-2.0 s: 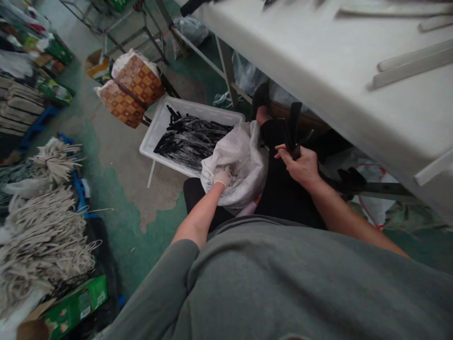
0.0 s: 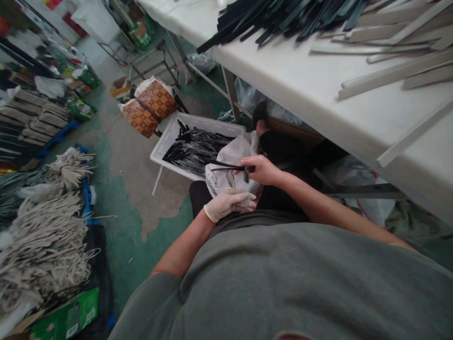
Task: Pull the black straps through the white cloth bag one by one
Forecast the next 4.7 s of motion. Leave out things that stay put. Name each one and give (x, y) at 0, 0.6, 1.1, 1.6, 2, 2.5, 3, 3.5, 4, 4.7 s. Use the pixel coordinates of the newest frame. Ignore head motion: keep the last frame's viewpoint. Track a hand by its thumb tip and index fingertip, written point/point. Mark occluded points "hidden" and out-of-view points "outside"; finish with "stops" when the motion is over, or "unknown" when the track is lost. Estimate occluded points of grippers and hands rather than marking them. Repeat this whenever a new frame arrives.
bunch of black straps: (237, 167) (261, 164) (243, 166) (235, 176) (224, 176) (212, 189) (205, 188) (219, 178) (217, 179) (225, 185)
clear plastic sleeve: (237, 200) (172, 151) (203, 186) (202, 190) (186, 202) (179, 209) (171, 213) (179, 206) (188, 201) (192, 195)
left hand: (246, 192)/(250, 195) (181, 148)/(185, 149) (228, 173)/(231, 174) (235, 178)/(236, 179) (202, 183)/(207, 186) (193, 199)/(197, 199) (200, 197)/(210, 196) (196, 193)/(207, 188) (198, 190)/(206, 188) (204, 188)/(208, 189)
right hand: (241, 172)/(236, 173) (249, 177)/(252, 187) (242, 180)/(244, 176) (240, 179)/(237, 175) (230, 186)/(237, 190) (216, 194)/(221, 192) (213, 196)/(224, 198) (218, 196)/(231, 197) (216, 197)/(227, 196) (229, 197)/(241, 199)

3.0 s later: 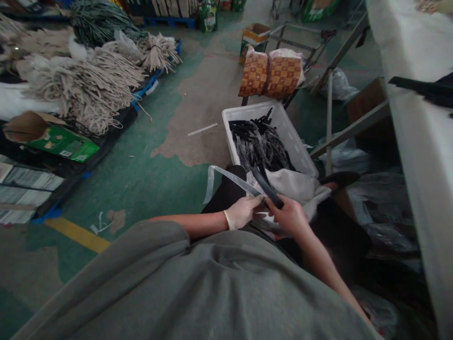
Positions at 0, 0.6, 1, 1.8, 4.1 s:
bunch of black straps: (268, 189) (296, 198) (293, 196) (287, 206) (335, 208)
clear plastic sleeve: (223, 173) (233, 176) (239, 179) (250, 180) (310, 235)
left hand: (261, 191)/(264, 197) (261, 184)/(268, 190) (257, 182)/(264, 188) (267, 188)/(266, 191) (323, 189)/(321, 191)
right hand: (270, 201)/(275, 213) (279, 208)/(284, 220) (276, 207)/(279, 214) (280, 217)/(286, 229) (317, 209)/(303, 208)

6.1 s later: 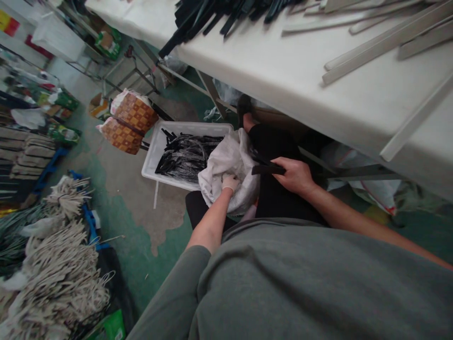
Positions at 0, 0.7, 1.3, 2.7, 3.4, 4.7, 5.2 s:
bunch of black straps: (268, 169) (270, 159) (244, 159) (222, 157) (242, 183) (235, 181) (233, 181)
clear plastic sleeve: hidden (205, 183) (217, 191) (240, 211) (211, 185) (213, 184) (216, 184)
left hand: (240, 180)/(238, 181) (198, 188)/(201, 191) (215, 200)/(213, 193) (245, 204)/(248, 203) (204, 180)/(209, 183) (210, 180)/(216, 181) (221, 182)/(223, 183)
right hand: (273, 170)/(267, 166) (269, 165)/(268, 166) (227, 185)/(234, 185) (219, 178)/(223, 177) (237, 199)/(246, 215) (231, 195)/(239, 208) (229, 197)/(238, 210)

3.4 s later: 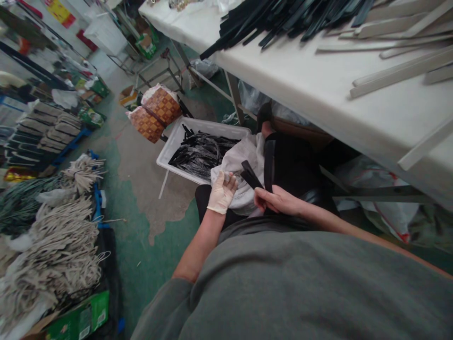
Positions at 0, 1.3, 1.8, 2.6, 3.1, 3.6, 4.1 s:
bunch of black straps: (259, 177) (251, 176) (249, 176) (215, 186) (215, 195) (238, 185) (249, 181)
clear plastic sleeve: (226, 177) (229, 176) (232, 176) (141, 200) (192, 208) (190, 209) (194, 204)
left hand: (221, 170)/(225, 174) (227, 171)/(232, 173) (237, 175)/(238, 177) (183, 196)/(182, 196) (214, 204)/(217, 208) (212, 198)/(213, 204) (213, 195)/(212, 201)
right hand: (254, 189)/(258, 207) (245, 187)/(251, 202) (243, 189)/(249, 204) (222, 200)/(230, 207) (224, 207)/(234, 210) (237, 202)/(250, 206) (246, 199)/(261, 207)

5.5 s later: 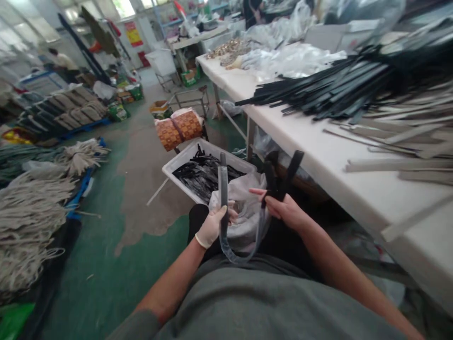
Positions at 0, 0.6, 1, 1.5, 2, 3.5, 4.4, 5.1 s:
bunch of black straps: (279, 179) (287, 165) (294, 163) (296, 186) (284, 174) (254, 196) (256, 180) (272, 204)
clear plastic sleeve: (234, 253) (263, 236) (258, 236) (228, 219) (215, 163) hidden hidden hidden
clear plastic sleeve: hidden hidden hidden hidden hidden (226, 195) hidden (180, 196)
left hand: (225, 206)/(231, 203) (254, 224)/(257, 219) (265, 224)/(265, 228) (204, 197)/(205, 199) (216, 177)/(217, 179) (185, 164)/(199, 167) unknown
right hand: (263, 197)/(255, 198) (267, 183)/(258, 186) (267, 183)/(260, 186) (286, 195)/(290, 203) (275, 185)/(272, 185) (247, 217)/(246, 221) (245, 196)/(246, 199) (262, 210)/(257, 220)

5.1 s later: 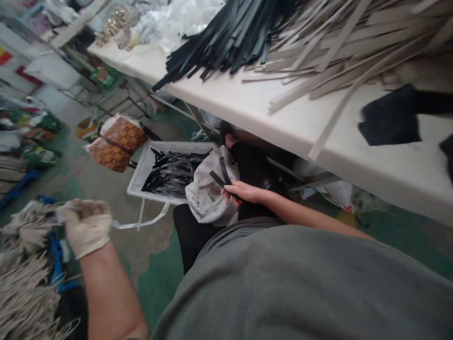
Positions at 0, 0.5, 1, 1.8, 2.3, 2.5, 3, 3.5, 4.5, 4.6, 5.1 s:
bunch of black straps: (223, 177) (203, 203) (199, 205) (187, 207) (184, 203) (186, 205) (181, 209) (191, 206) (195, 208) (190, 207) (186, 201)
clear plastic sleeve: (134, 224) (170, 225) (167, 230) (157, 240) (160, 237) (167, 230) (165, 227) (165, 231) (175, 224) (175, 221) (153, 210)
left hand: (54, 216)/(64, 210) (181, 209)/(187, 211) (185, 209)/(191, 213) (172, 227)/(182, 223) (181, 221)/(190, 217) (185, 218)/(192, 218) (179, 221)/(185, 222) (177, 223)/(182, 223) (171, 221)/(177, 220) (174, 219)/(181, 217) (162, 210)/(172, 206)
right hand: (217, 187)/(219, 197) (210, 219)/(219, 224) (208, 219)/(216, 224) (194, 220)/(207, 221) (190, 218)/(205, 219) (192, 220)/(206, 222) (193, 220)/(206, 222) (196, 219)/(208, 222) (201, 222)/(213, 227) (197, 222)/(206, 227) (193, 214)/(199, 219)

